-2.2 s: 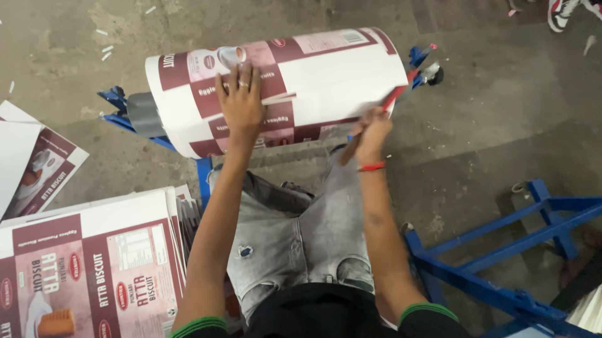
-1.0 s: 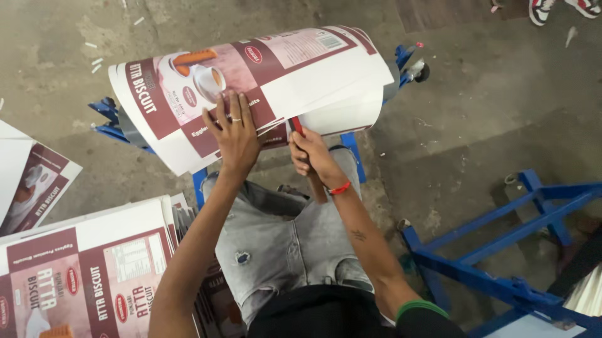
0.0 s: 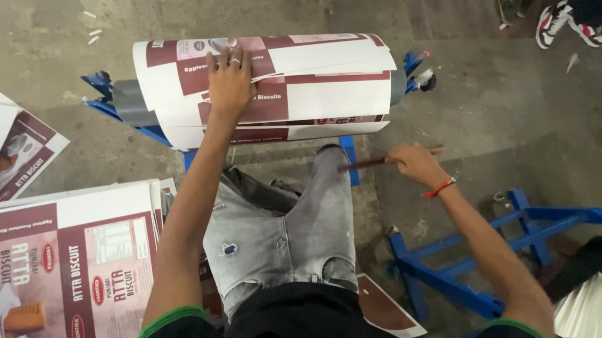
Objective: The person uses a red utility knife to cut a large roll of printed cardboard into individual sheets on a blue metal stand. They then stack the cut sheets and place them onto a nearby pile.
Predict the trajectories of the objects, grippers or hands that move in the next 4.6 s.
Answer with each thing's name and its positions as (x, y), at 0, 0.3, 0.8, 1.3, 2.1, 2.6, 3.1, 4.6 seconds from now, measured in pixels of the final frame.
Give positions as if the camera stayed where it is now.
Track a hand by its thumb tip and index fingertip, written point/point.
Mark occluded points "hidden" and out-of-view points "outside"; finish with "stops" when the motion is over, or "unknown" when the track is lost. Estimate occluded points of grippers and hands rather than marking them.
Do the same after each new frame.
red knife with wooden handle: (390, 160) (368, 142) (371, 124) (386, 116) (313, 154) (360, 121) (370, 123) (369, 118)
large roll of printed cardboard: (268, 97) (274, 96) (271, 93) (267, 103) (278, 96) (272, 96) (284, 94) (275, 99)
bunch of printed biscuit box sheets: (262, 49) (270, 61) (264, 38) (261, 60) (274, 58) (269, 42) (278, 54) (264, 57)
left hand: (250, 74)/(244, 47) (252, 111)/(255, 79) (243, 39)/(244, 34) (252, 92)/(243, 64) (259, 90)/(258, 63) (254, 61)/(250, 49) (269, 96)/(266, 67) (266, 110)/(261, 84)
right hand: (396, 162)/(389, 160) (360, 142)/(359, 144) (375, 115)/(365, 124) (387, 109)/(379, 110) (308, 135)/(302, 144) (356, 114)/(350, 121) (377, 105)/(371, 111) (371, 108)/(361, 116)

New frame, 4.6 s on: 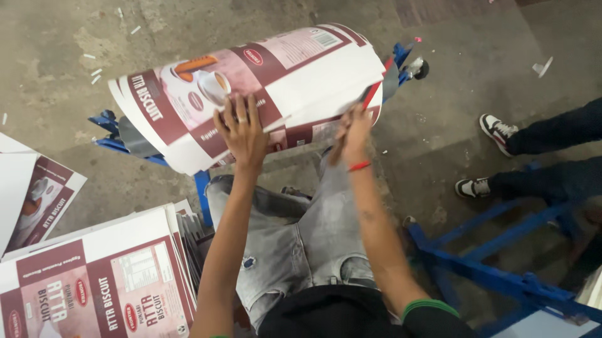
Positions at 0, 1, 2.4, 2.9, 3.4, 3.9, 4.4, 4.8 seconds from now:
red knife with wooden handle: (359, 115) (355, 126) (311, 124) (323, 194) (334, 263) stops
large roll of printed cardboard: (265, 109) (270, 110) (271, 100) (276, 126) hidden hidden hidden (289, 122)
bunch of printed biscuit box sheets: (249, 71) (255, 71) (265, 58) (260, 76) (269, 121) (283, 142) (245, 153) (224, 177)
left hand: (258, 122)/(249, 97) (255, 124)/(247, 101) (252, 84)/(248, 64) (247, 114)/(249, 103) (269, 212)/(274, 189) (192, 198)/(174, 195) (190, 224)/(181, 213) (112, 233)/(122, 231)
right hand: (360, 105)/(352, 113) (348, 112)/(343, 118) (324, 112)/(321, 120) (328, 266)/(325, 267) (377, 130)/(378, 123) (380, 177)/(376, 164) (300, 227)/(300, 238) (333, 177)/(340, 167)

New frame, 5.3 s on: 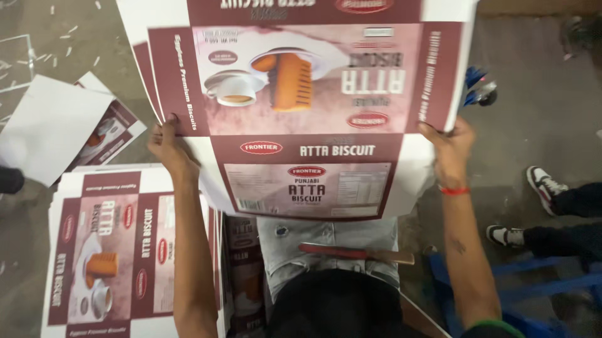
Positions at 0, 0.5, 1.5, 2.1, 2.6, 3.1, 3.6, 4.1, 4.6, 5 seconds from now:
bunch of printed biscuit box sheets: (306, 117) (334, 116) (340, 120) (405, 97) (382, 120) (335, 133) (210, 181) (53, 268) (61, 270) (67, 291)
left hand: (169, 122)/(172, 127) (244, 134)/(225, 111) (335, 190)/(330, 185) (366, 42)/(326, 9) (236, 123)/(235, 116) (244, 183)/(242, 165) (210, 235)/(198, 231) (149, 308)/(148, 313) (120, 328)/outside outside
right hand: (422, 126)/(430, 115) (425, 142)/(435, 121) (359, 73)/(346, 31) (427, 144)/(431, 128) (487, 148)/(486, 147) (420, 179)/(422, 161) (359, 176)/(371, 152) (169, 167)/(164, 154) (160, 173)/(158, 158) (156, 193)/(152, 170)

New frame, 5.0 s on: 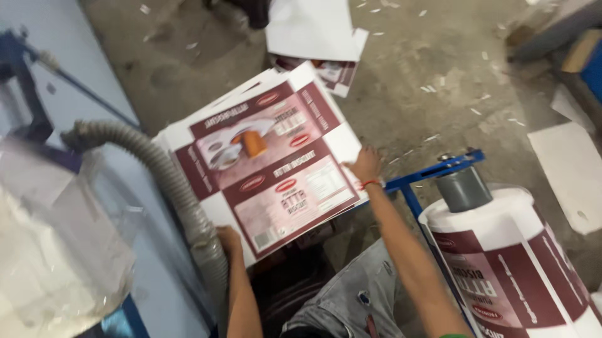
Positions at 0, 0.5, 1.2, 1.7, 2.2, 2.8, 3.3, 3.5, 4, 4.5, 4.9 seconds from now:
red knife with wooden handle: hidden hidden (354, 332) (368, 325) (433, 271) (483, 332) outside (488, 330) (489, 321) (469, 322) (483, 320)
large roll of printed cardboard: (513, 286) (513, 286) (502, 251) (480, 233) (488, 240) (473, 236) (473, 230) (476, 233) (467, 233) (478, 233) (466, 228)
bunch of printed biscuit box sheets: (271, 164) (273, 157) outside stops
bunch of printed biscuit box sheets: hidden hidden hidden hidden outside (587, 247) (598, 247) (591, 256) (592, 236) (586, 260) (586, 239)
left hand: (222, 215)/(206, 217) (207, 213)/(203, 216) (548, 230)/(566, 213) (562, 251)/(577, 229) (551, 285)/(575, 244) (562, 226)/(571, 224) (564, 226)/(583, 223) (548, 239)/(581, 236) (566, 213)/(573, 212) (519, 252)/(556, 250) (554, 215)/(562, 212)
right hand: (346, 163)/(364, 151) outside outside outside (528, 301)/(526, 301) outside outside outside outside outside outside

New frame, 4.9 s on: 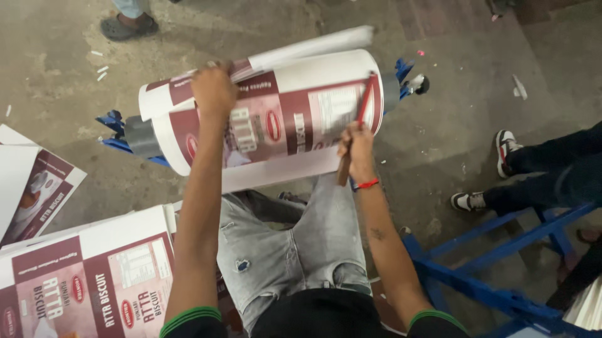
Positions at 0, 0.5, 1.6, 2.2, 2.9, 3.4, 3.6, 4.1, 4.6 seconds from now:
red knife with wooden handle: (356, 129) (314, 169) (359, 126) (310, 167) (304, 159) (388, 104) (353, 139) (376, 121) (316, 169)
large roll of printed cardboard: (268, 115) (275, 103) (275, 110) (274, 105) (269, 99) (270, 109) (271, 103) (278, 115) (273, 110)
bunch of printed biscuit box sheets: (259, 62) (272, 78) (264, 55) (269, 79) (265, 68) (261, 68) (263, 72) (267, 68) (263, 80)
left hand: (226, 82)/(228, 71) (255, 131)/(250, 106) (235, 74)/(236, 61) (254, 129)/(251, 109) (250, 113)/(241, 83) (242, 101)/(236, 77) (246, 123)/(246, 99) (240, 72)/(241, 62) (256, 140)/(251, 116)
right hand: (353, 124)/(352, 131) (306, 158)/(310, 165) (355, 120)/(350, 127) (304, 155)/(303, 164) (296, 146)/(297, 157) (388, 99)/(383, 106) (356, 118)/(353, 119) (371, 110)/(367, 118) (319, 142)/(315, 147)

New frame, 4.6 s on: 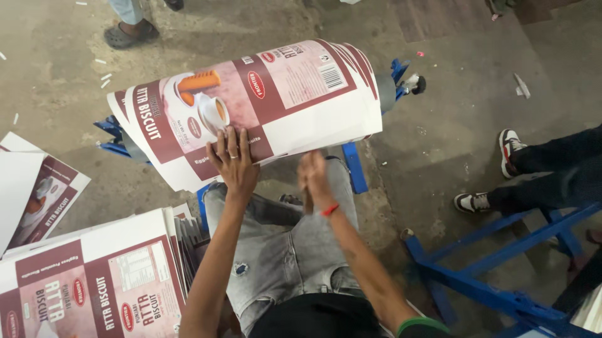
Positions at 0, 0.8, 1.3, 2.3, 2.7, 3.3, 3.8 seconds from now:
red knife with wooden handle: (309, 178) (317, 164) (369, 114) (343, 139) (290, 166) (301, 142) (318, 151)
large roll of printed cardboard: (263, 122) (264, 118) (263, 124) (258, 121) (255, 116) (266, 112) (281, 114)
bunch of printed biscuit box sheets: (252, 94) (254, 89) (251, 84) (254, 86) (249, 84) (258, 72) (275, 77)
left hand: (247, 152)/(242, 129) (244, 139)/(239, 115) (232, 96)/(226, 79) (244, 125)/(237, 105) (246, 128)/(236, 103) (252, 100)/(236, 79) (268, 113)/(252, 88)
right hand: (310, 152)/(307, 157) (318, 136)/(317, 147) (369, 105)/(365, 112) (353, 125)/(346, 118) (290, 152)/(288, 150) (297, 129)/(295, 137) (311, 131)/(313, 140)

